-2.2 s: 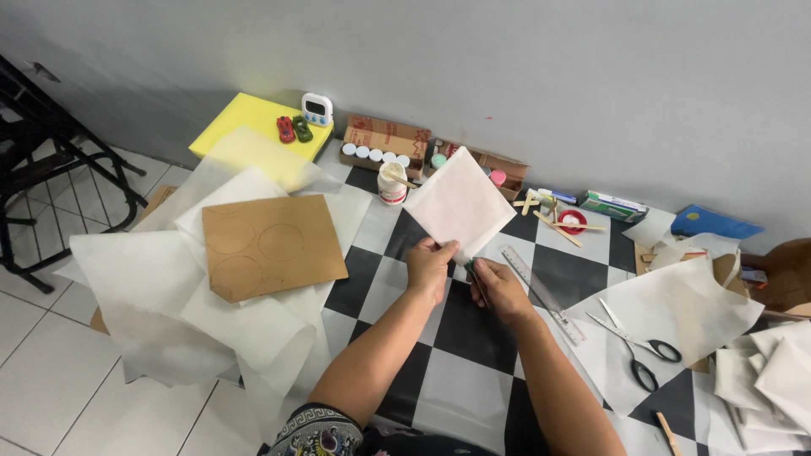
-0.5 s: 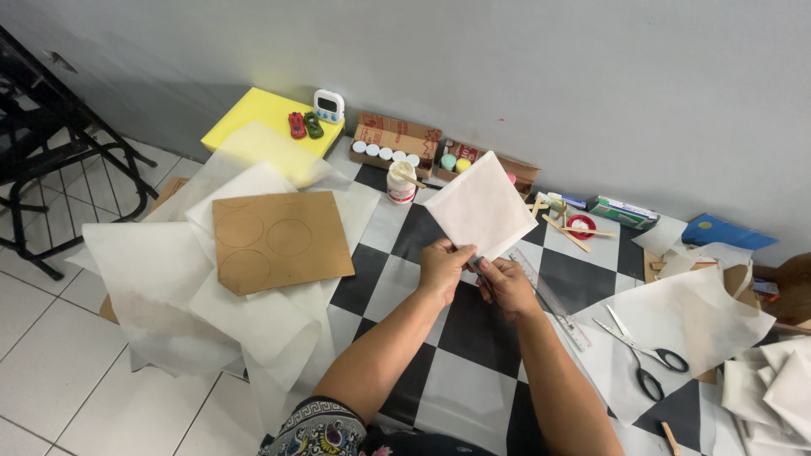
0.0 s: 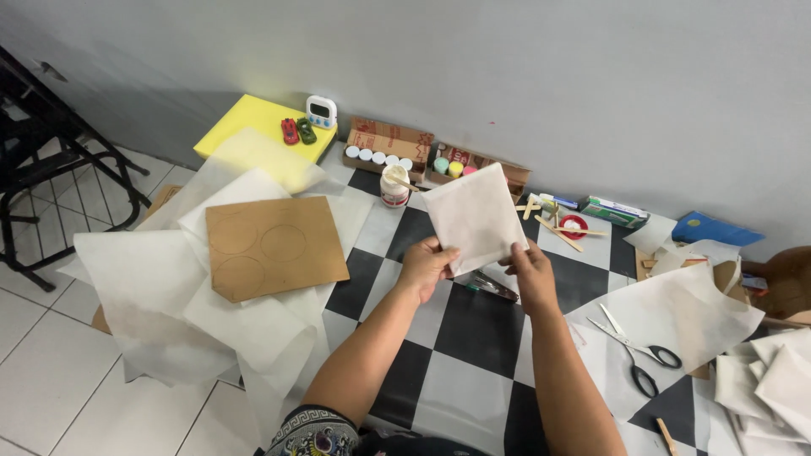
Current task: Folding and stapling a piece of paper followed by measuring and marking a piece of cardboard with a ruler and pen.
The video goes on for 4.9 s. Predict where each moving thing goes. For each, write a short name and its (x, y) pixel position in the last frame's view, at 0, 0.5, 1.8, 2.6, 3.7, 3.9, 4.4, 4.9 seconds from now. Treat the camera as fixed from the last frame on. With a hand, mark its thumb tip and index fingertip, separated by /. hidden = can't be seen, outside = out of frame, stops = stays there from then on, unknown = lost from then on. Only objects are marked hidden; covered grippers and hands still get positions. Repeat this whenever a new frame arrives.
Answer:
folded white paper square: (475, 220) (479, 257) (495, 226) (798, 391) stops
left hand: (462, 250)/(457, 242) (433, 228)/(430, 217) (461, 245)/(454, 222) (482, 251)/(478, 240) (451, 263)/(455, 266) (448, 262)/(451, 271) (477, 289)/(478, 281) (440, 274)/(435, 240)
right hand: (518, 243)/(511, 239) (516, 256)/(519, 251) (544, 280)/(544, 262) (722, 353)/(712, 350) (470, 289)/(469, 296) (466, 292)/(470, 297) (473, 290)/(485, 252) (437, 255)/(421, 235)

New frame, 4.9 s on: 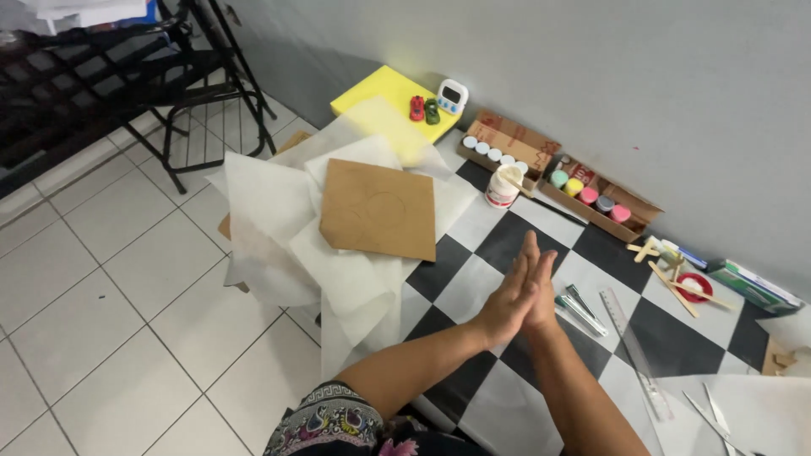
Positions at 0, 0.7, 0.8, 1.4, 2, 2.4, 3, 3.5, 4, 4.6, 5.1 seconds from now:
green and silver stapler: (580, 312) (580, 312) (580, 312) (580, 312) (580, 312) (580, 312) (580, 312) (675, 323) (720, 342) stops
cardboard sheet with drawn circles: (379, 210) (379, 210) (379, 210) (464, 238) (557, 269) (543, 279) (516, 268) (530, 280) (572, 277) stops
clear plastic ruler: (636, 353) (636, 353) (636, 353) (636, 353) (636, 353) (636, 353) (643, 326) (647, 313) (610, 381) stops
translucent white paper sheet: (735, 415) (735, 415) (735, 415) (735, 415) (735, 415) (735, 415) (735, 415) (735, 415) (735, 415) (673, 374) outside
left hand: (545, 278)/(543, 244) (440, 243)/(436, 239) (434, 261)/(425, 254) (485, 313)/(494, 313) (474, 273)/(474, 278) (484, 270)/(480, 270) (457, 256)/(451, 254) (467, 260)/(463, 258) (528, 289)/(519, 255) (521, 300)/(516, 271) (530, 318)/(531, 296)
right hand: (539, 260)/(524, 236) (468, 254)/(458, 285) (473, 253)/(465, 256) (504, 267)/(504, 256) (585, 304)/(595, 296) (582, 306)/(598, 289) (644, 338)/(648, 338) (639, 329)/(655, 323) (718, 392)/(733, 403) (659, 372)/(653, 357) outside

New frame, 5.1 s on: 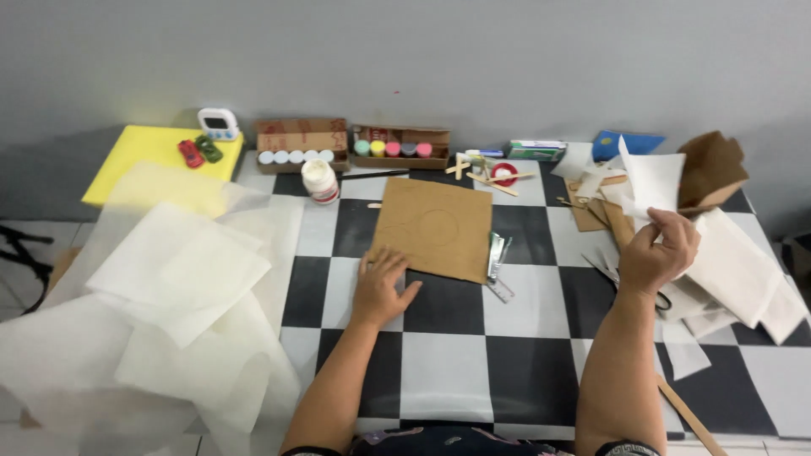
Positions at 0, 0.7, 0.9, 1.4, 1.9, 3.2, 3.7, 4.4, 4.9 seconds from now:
cardboard sheet with drawn circles: (433, 229) (445, 238) (445, 238) (445, 238) (445, 238) (445, 238) (445, 238) (453, 246) (495, 252)
clear plastic ruler: (497, 285) (497, 285) (497, 285) (497, 285) (517, 274) (443, 242) (493, 250) stops
black pen: (375, 174) (375, 174) (379, 170) (401, 185) (388, 200) (472, 247) (483, 236) (518, 228) (537, 236)
translucent white paper sheet: (650, 187) (527, 280) (547, 279) (626, 256) (620, 263) stops
wooden glue stick: (375, 205) (375, 205) (375, 205) (375, 205) (375, 205) (375, 205) (375, 205) (395, 211) (408, 215)
left hand: (419, 282)/(410, 262) (376, 218)/(376, 208) (379, 192)/(385, 177) (387, 177)/(389, 183) (402, 200)/(407, 196) (459, 243)/(459, 220) (385, 237)/(379, 224) (388, 233)/(388, 229) (391, 231)/(391, 230)
right hand: (661, 230)/(650, 214) (499, 264)/(509, 236) (530, 256)/(524, 240) (544, 242)/(546, 222) (531, 273)/(534, 270) (451, 236)/(447, 228) (469, 245)/(473, 227) (492, 232)/(515, 220) (521, 226)/(536, 214)

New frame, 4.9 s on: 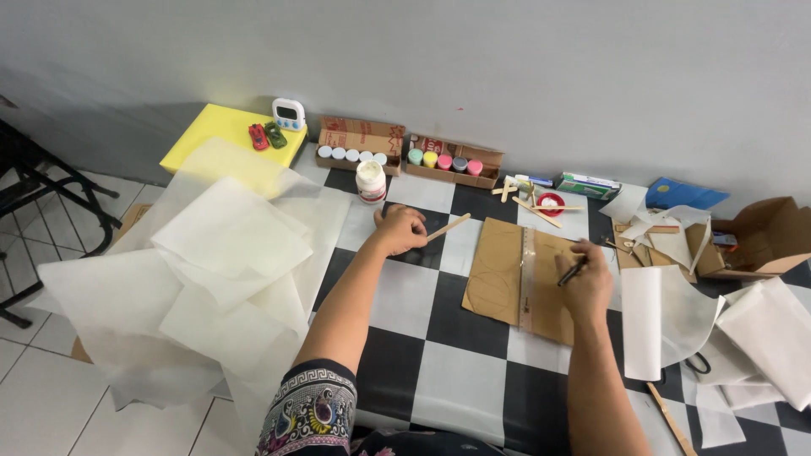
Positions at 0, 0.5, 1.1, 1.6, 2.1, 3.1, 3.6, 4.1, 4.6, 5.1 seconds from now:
black pen: (573, 271) (466, 227) (461, 236) (482, 224) (437, 175) (547, 257) (616, 297) (607, 311) (612, 307) (613, 305)
wooden glue stick: (447, 228) (427, 228) (432, 230) (434, 215) (397, 168) (380, 171) stops
small white paper scrap: (625, 203) (625, 203) (625, 203) (625, 203) (625, 203) (625, 203) (625, 203) (631, 201) (633, 206) (390, 225)
left hand: (425, 241)/(425, 240) (418, 240)/(414, 216) (421, 229)/(419, 233) (354, 204)/(360, 209) (352, 219)/(350, 219) (477, 229)/(482, 226) (569, 241)/(552, 254) (614, 206)/(635, 188) (630, 194)/(622, 202) (375, 225)/(378, 222)
right hand: (557, 259)/(574, 249) (448, 214)/(454, 212) (444, 220)/(450, 218) (464, 211)/(472, 210) (422, 172)/(425, 168) (526, 256)/(533, 248) (593, 289)/(607, 279) (589, 304)/(596, 296) (594, 301)/(599, 294) (594, 302)/(603, 288)

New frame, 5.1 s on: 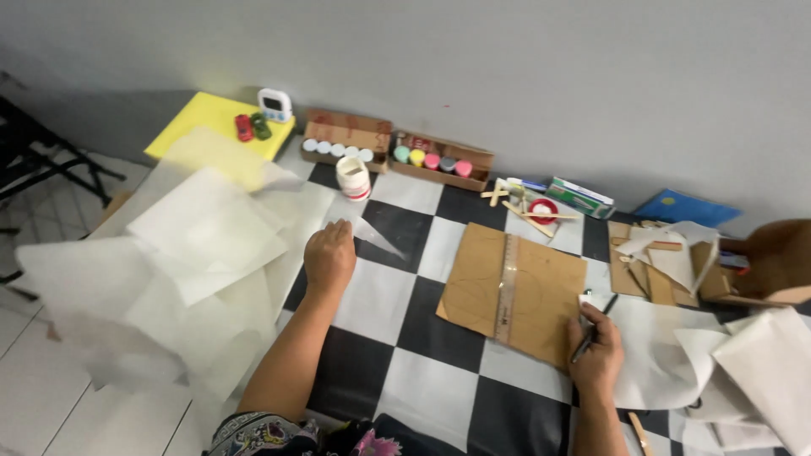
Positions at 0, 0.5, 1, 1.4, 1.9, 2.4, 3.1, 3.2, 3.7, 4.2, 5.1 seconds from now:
small white paper scrap: (361, 228) (396, 240) (405, 200) (371, 211) (363, 235) (416, 202) (406, 197) (405, 196) (396, 194) (398, 191) (395, 214)
left hand: (344, 228)/(347, 225) (430, 298)/(405, 245) (437, 253)/(413, 203) (397, 261)/(368, 214) (399, 286)/(366, 236) (448, 276)/(426, 227) (418, 233)/(423, 233) (414, 228)/(412, 231) (423, 239)/(410, 228) (421, 218)/(413, 217) (444, 218)/(437, 219)

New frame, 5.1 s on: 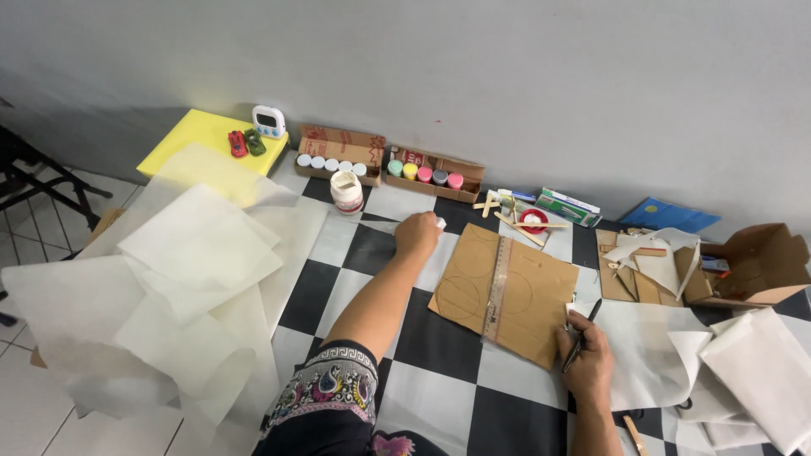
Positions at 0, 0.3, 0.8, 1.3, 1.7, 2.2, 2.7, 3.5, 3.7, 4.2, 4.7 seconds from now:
cardboard sheet with drawn circles: (503, 294) (503, 294) (503, 294) (503, 294) (503, 294) (503, 294) (453, 291) (484, 296) stops
black pen: (582, 334) (575, 337) (577, 339) (571, 333) (542, 342) (553, 335) (514, 325) (540, 329) (527, 332) (531, 326) (532, 322)
small white paper scrap: (390, 227) (360, 234) (405, 208) (391, 222) (500, 209) (688, 245) stops
left hand: (438, 229)/(431, 231) (412, 235)/(406, 241) (444, 257)/(435, 248) (443, 243)/(436, 220) (491, 227)/(490, 234) (497, 233)/(490, 213) (406, 256)/(404, 240) (445, 319)/(439, 269) (447, 321)/(443, 269) (446, 317)/(444, 267) (420, 251)/(419, 225)
right hand: (560, 333)/(569, 317) (557, 336)/(562, 322) (552, 337)/(568, 324) (543, 331)/(562, 316) (523, 335)/(535, 322) (530, 334)/(546, 320) (491, 328)/(501, 310) (522, 333)/(531, 319) (516, 331)/(515, 324) (517, 322)/(524, 318) (522, 320)/(523, 317)

